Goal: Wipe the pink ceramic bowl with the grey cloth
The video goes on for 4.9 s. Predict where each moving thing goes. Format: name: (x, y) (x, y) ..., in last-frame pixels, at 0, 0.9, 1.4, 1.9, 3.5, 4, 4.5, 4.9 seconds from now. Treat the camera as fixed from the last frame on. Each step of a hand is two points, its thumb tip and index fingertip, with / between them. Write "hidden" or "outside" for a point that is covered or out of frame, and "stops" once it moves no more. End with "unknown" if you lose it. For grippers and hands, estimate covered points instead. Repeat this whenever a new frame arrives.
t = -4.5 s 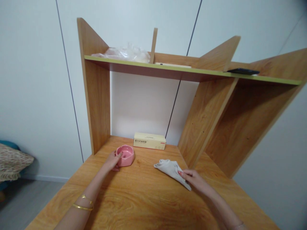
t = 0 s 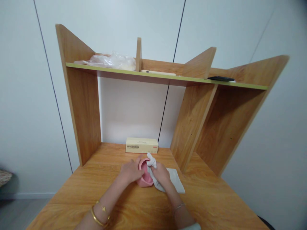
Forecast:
pink ceramic bowl: (145, 173) (146, 172) (142, 177) (145, 175) (143, 176) (143, 180) (143, 176) (141, 178)
grey cloth: (167, 176) (156, 169) (156, 172) (156, 170) (156, 173) (159, 176) (156, 174) (156, 174)
left hand: (144, 171)/(143, 158) (144, 177)/(142, 160) (146, 173)/(144, 163) (141, 180)/(143, 162) (139, 179)/(143, 161) (143, 174)/(138, 160) (139, 182)/(143, 162) (140, 177)/(143, 160)

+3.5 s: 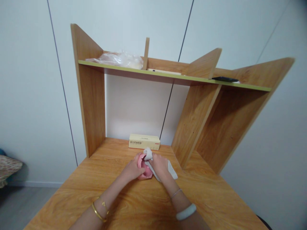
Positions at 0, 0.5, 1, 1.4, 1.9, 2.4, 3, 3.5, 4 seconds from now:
pink ceramic bowl: (145, 168) (145, 172) (145, 169) (143, 170) (147, 169) (142, 174) (145, 172) (149, 170) (147, 173)
left hand: (142, 171)/(145, 155) (145, 166)/(141, 154) (141, 173)/(146, 156) (143, 169)/(145, 154) (143, 176)/(143, 156) (143, 171)/(145, 157) (142, 174)/(144, 159) (145, 177)/(141, 155) (142, 174)/(147, 160)
right hand: (149, 159)/(151, 158) (153, 163)/(154, 165) (149, 162)/(151, 160) (151, 163)/(152, 161) (152, 161)/(153, 157) (150, 164)/(151, 162) (150, 161)/(151, 160) (156, 163)/(157, 163) (151, 161)/(151, 159)

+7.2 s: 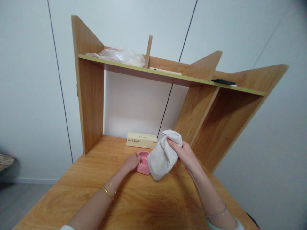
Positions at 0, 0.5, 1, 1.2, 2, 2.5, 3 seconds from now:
pink ceramic bowl: (144, 163) (161, 165) stops
grey cloth: (163, 155) (177, 154) (143, 154) (127, 158) (122, 177) (127, 178) (127, 179)
left hand: (141, 160)/(139, 158) (162, 164)/(160, 162) unknown
right hand: (167, 141)/(164, 141) (179, 140)/(177, 141) (150, 140)/(147, 141) (140, 146)/(139, 150) (146, 171)/(138, 167) (151, 175)/(148, 179) (146, 172)/(142, 169)

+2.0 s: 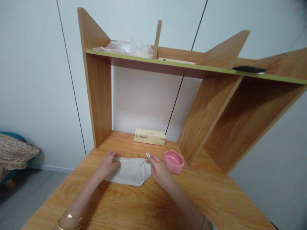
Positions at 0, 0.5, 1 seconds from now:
left hand: (117, 162)/(119, 157) (119, 166)/(122, 161) (115, 168)/(120, 165)
right hand: (154, 167)/(146, 163) (159, 171)/(157, 175) (155, 168)/(150, 165)

